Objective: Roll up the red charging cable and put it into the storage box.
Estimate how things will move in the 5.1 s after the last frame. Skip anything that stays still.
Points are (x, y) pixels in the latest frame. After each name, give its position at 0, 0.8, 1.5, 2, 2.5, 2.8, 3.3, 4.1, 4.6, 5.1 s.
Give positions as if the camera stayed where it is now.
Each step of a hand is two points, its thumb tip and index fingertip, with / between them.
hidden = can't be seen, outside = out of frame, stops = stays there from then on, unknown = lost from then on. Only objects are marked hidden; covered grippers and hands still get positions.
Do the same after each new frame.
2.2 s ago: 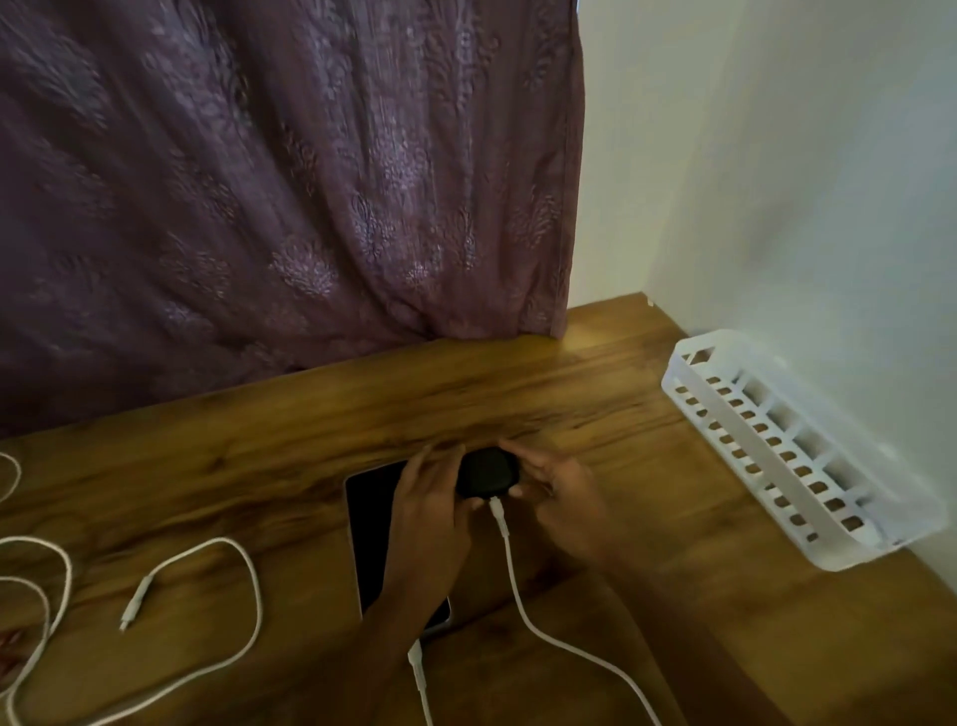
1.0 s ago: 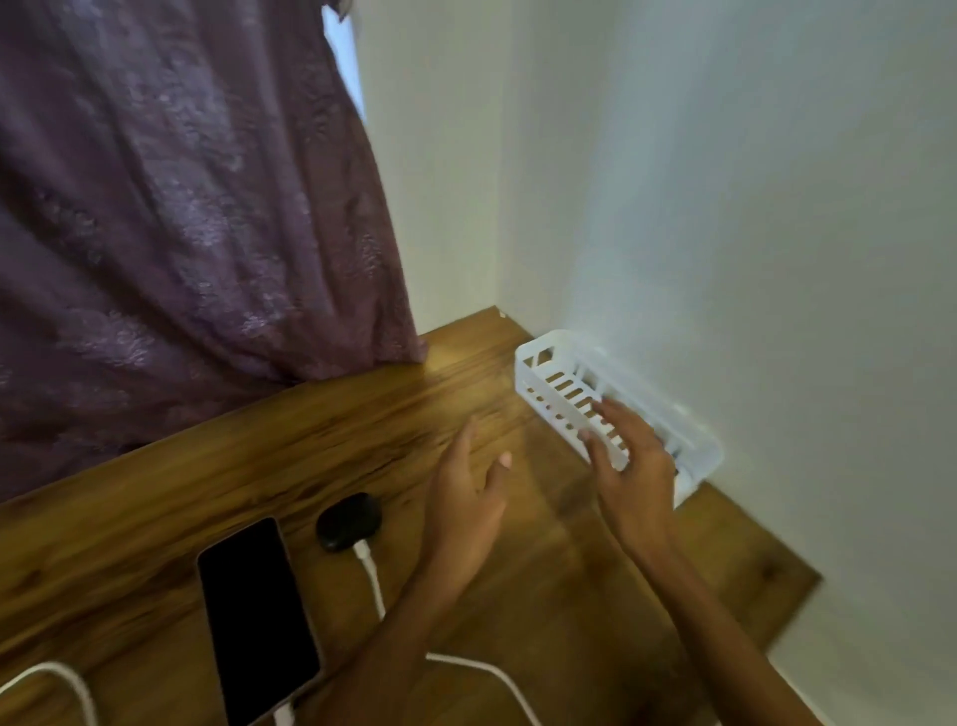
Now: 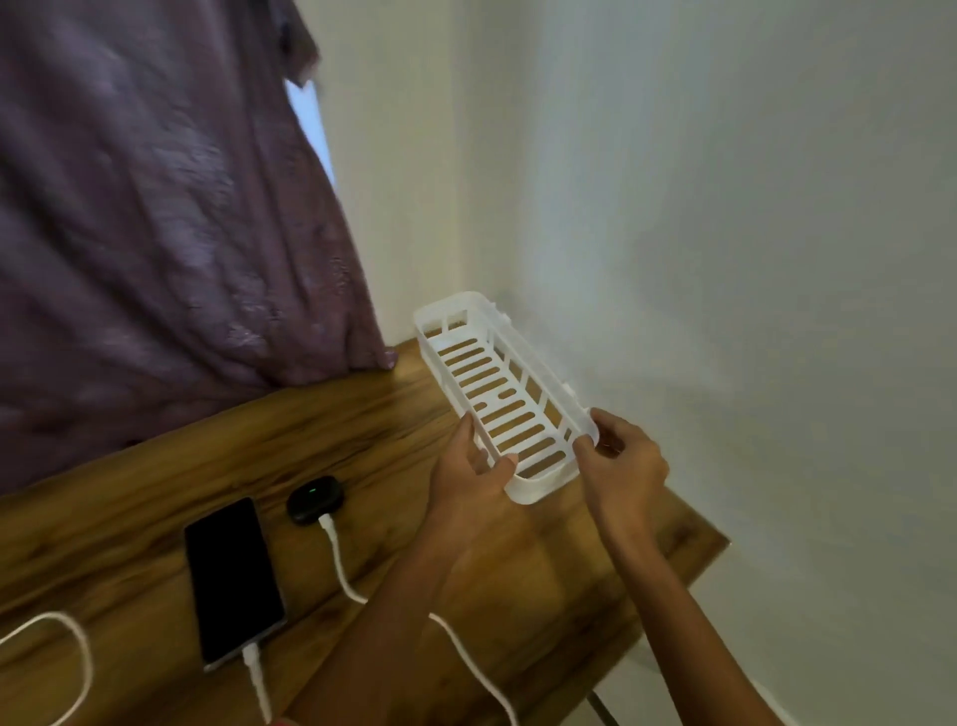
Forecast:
white slotted plastic basket: (501, 395) outside outside outside outside stops
left hand: (520, 454)/(494, 413) outside outside outside outside outside outside unknown
right hand: (572, 427)/(588, 406) outside outside outside outside outside outside unknown

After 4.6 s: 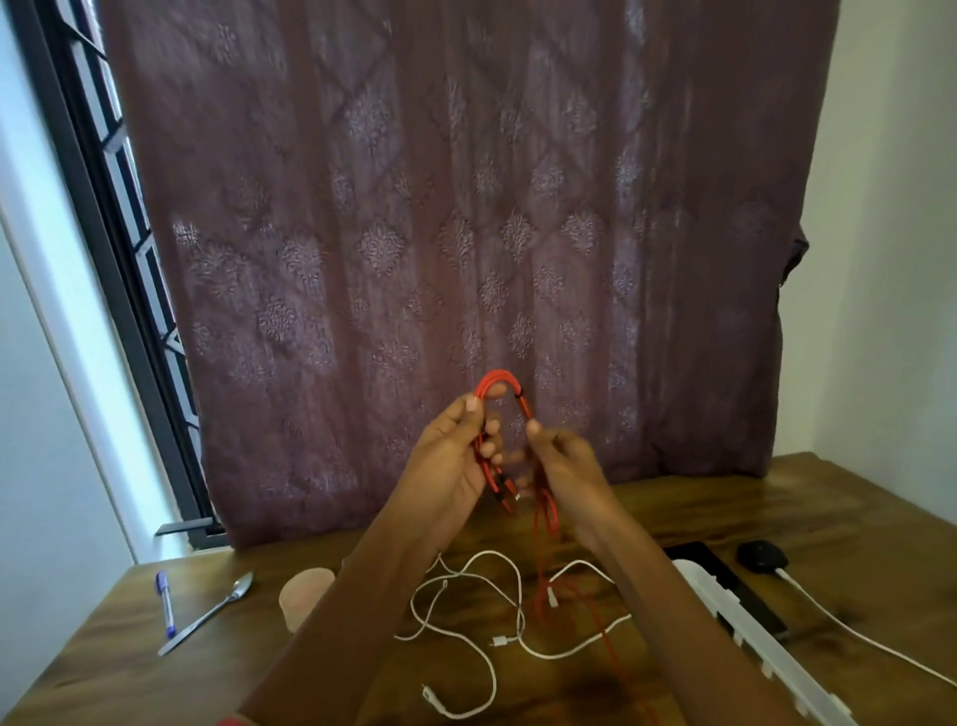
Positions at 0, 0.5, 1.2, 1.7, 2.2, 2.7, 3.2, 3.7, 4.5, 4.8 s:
red charging cable: (510, 434) (491, 402) (476, 386) (491, 397) (499, 426) (449, 426) (502, 428) (495, 432) (464, 439) (511, 436)
left hand: (479, 395)/(508, 388) (443, 352)/(466, 334) (426, 394)/(444, 374) (462, 387)/(492, 374) (489, 403)/(512, 374) (460, 409)/(430, 356) (500, 432)/(523, 399) (456, 387)/(486, 393) (463, 423)/(472, 395) (493, 439)/(519, 453)
right hand: (527, 423)/(519, 444) (507, 480)/(508, 479) (586, 458)/(583, 456) (509, 431)/(524, 399) (537, 447)/(533, 464) (519, 505)/(508, 490) (511, 410)/(506, 402) (545, 400)/(533, 393) (514, 486)/(485, 477) (518, 444)/(518, 426)

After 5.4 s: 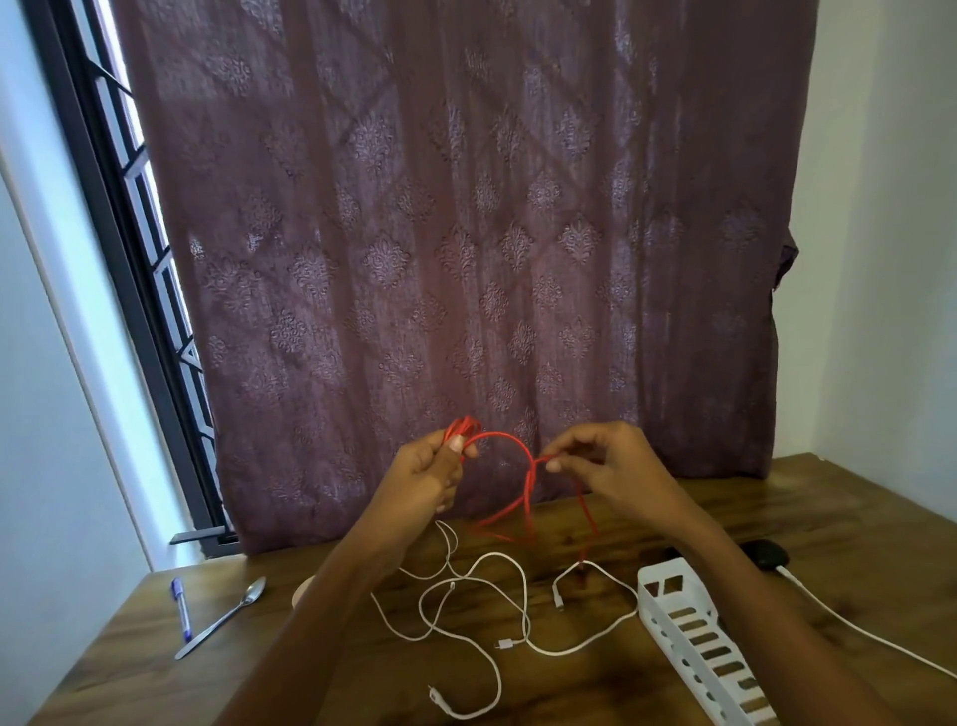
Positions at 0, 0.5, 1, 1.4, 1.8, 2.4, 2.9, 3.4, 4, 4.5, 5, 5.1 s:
red charging cable: (490, 457) (505, 444) (471, 442) (496, 448) (479, 432) (443, 406) (479, 455) (476, 433) (446, 444) (509, 478) stops
left hand: (455, 435)/(476, 458) (461, 424)/(484, 442) (425, 428)/(447, 443) (470, 419)/(489, 443) (450, 396)/(475, 412) (419, 412)/(443, 429) (459, 423)/(477, 441) (460, 396)/(490, 405) (462, 449)/(473, 455) (489, 429)/(512, 459) (479, 429)/(498, 454) (473, 432)/(493, 456)
right hand: (548, 467)/(540, 458) (517, 461)/(520, 451) (571, 459)/(565, 449) (562, 485)/(550, 489) (497, 524)/(491, 524) (573, 512)/(568, 502) (531, 447)/(559, 392) (497, 458)/(481, 448) (471, 515)/(475, 507) (531, 411)/(512, 406) (546, 448)/(512, 443) (530, 451)/(510, 441)

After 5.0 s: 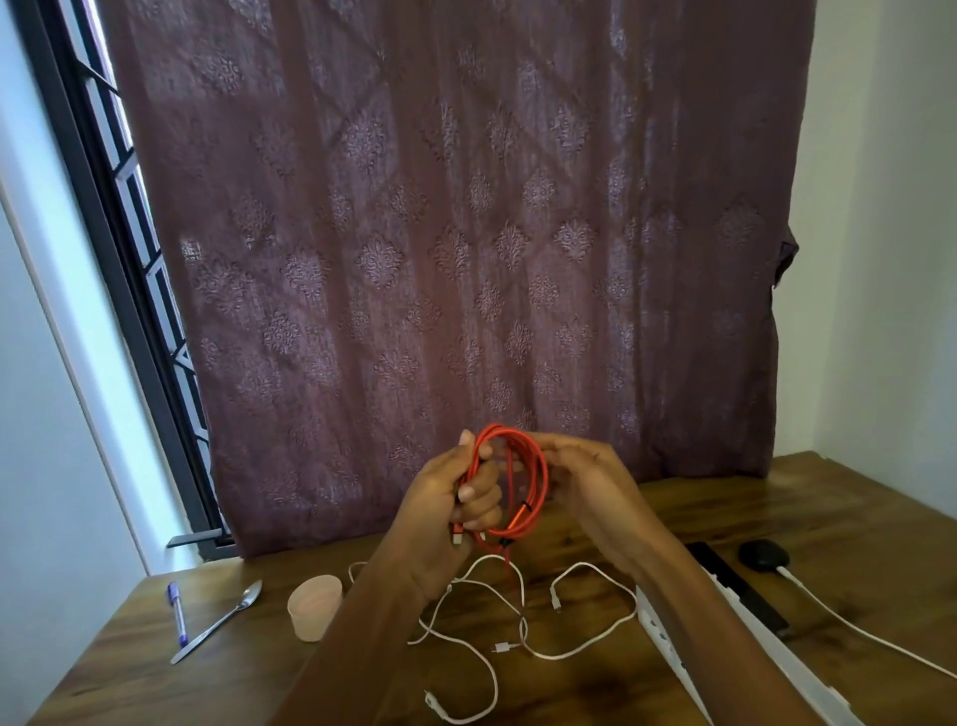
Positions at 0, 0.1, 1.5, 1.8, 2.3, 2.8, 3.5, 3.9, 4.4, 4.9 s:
red charging cable: (504, 481) (500, 481) (472, 484) (474, 485) (476, 485) (468, 477) (433, 467) (444, 479) (484, 506) (498, 512)
left hand: (471, 433)/(490, 458) (465, 435)/(485, 460) (416, 457)/(452, 473) (423, 455)/(457, 473) (427, 458)/(459, 479) (419, 445)/(446, 470) (373, 447)/(403, 459) (388, 459)/(415, 471) (429, 447)/(455, 449) (478, 460)/(505, 455)
right hand: (540, 451)/(506, 445) (523, 454)/(504, 444) (473, 508)/(472, 506) (470, 502)/(470, 507) (521, 470)/(515, 469) (541, 469)/(552, 479) (593, 415)/(566, 424) (495, 508)/(494, 466) (518, 484)/(497, 466) (526, 467)/(513, 456)

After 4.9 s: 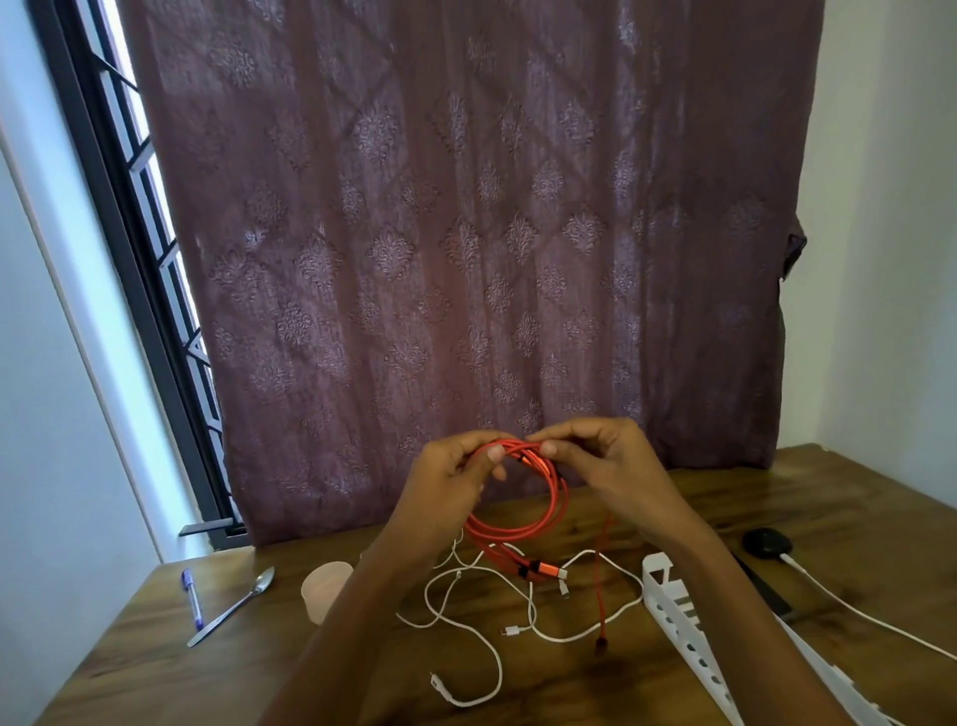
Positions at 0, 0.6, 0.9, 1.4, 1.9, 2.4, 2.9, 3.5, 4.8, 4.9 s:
red charging cable: (514, 493) (525, 493) (547, 513) (526, 506) (510, 488) (509, 484) (488, 480) (516, 527) (535, 524) (534, 520)
left hand: (495, 442)/(521, 437) (494, 450)/(513, 439) (508, 473)/(525, 421) (505, 458)/(516, 446) (480, 453)/(488, 434) (487, 459)/(492, 433) (457, 447)/(459, 427) (488, 495)/(493, 481) (510, 482)/(522, 464) (512, 478)/(523, 461)
right hand: (541, 450)/(529, 439) (541, 474)/(531, 463) (543, 490)/(544, 448) (527, 486)/(551, 447) (512, 473)/(515, 499) (540, 445)/(539, 469) (544, 468)/(567, 529) (548, 469)/(543, 497) (536, 488)/(520, 470) (540, 476)/(522, 462)

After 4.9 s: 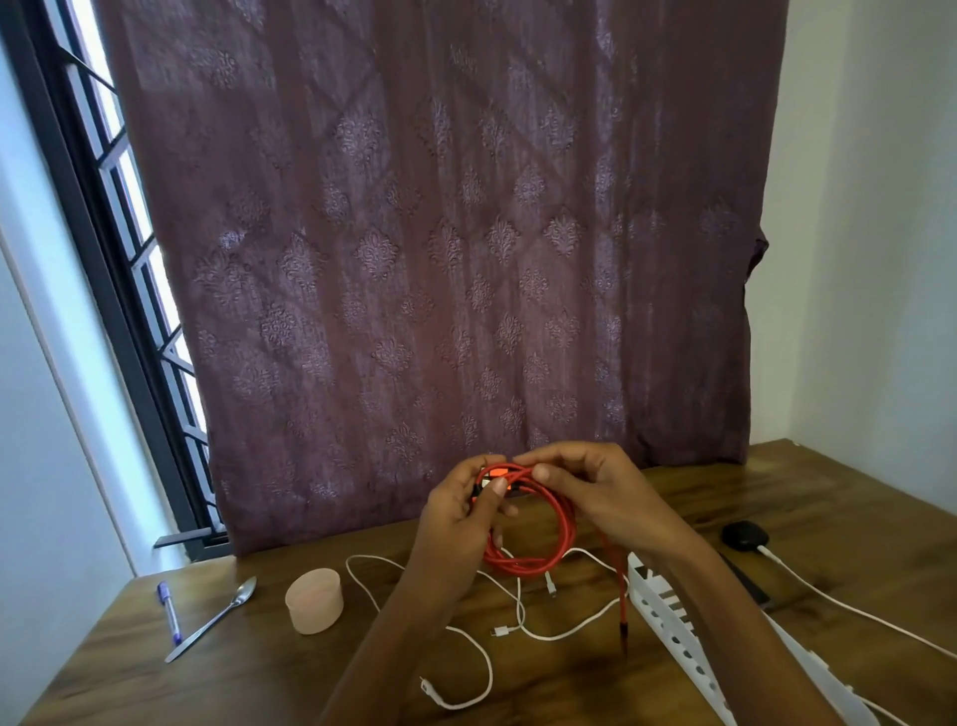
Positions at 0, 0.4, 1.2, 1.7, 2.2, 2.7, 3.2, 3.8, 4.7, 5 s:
red charging cable: (525, 518) (515, 517) (502, 493) (487, 475) (501, 500) (540, 539) (518, 519) (514, 515) (527, 507) (538, 520)
left hand: (502, 478)/(512, 460) (489, 476)/(498, 458) (471, 461)/(474, 443) (459, 448)/(458, 430) (469, 477)/(472, 458) (525, 496)/(542, 505) (495, 476)/(516, 492) (481, 481)/(505, 485) (490, 476)/(513, 472) (503, 495)/(528, 493)
right hand: (530, 475)/(512, 461) (526, 456)/(515, 477) (525, 464)/(523, 464) (535, 464)/(539, 477) (552, 464)/(533, 469) (539, 465)/(536, 470) (537, 481)/(521, 498) (542, 488)/(535, 478) (577, 515)/(559, 513) (565, 539)/(567, 516)

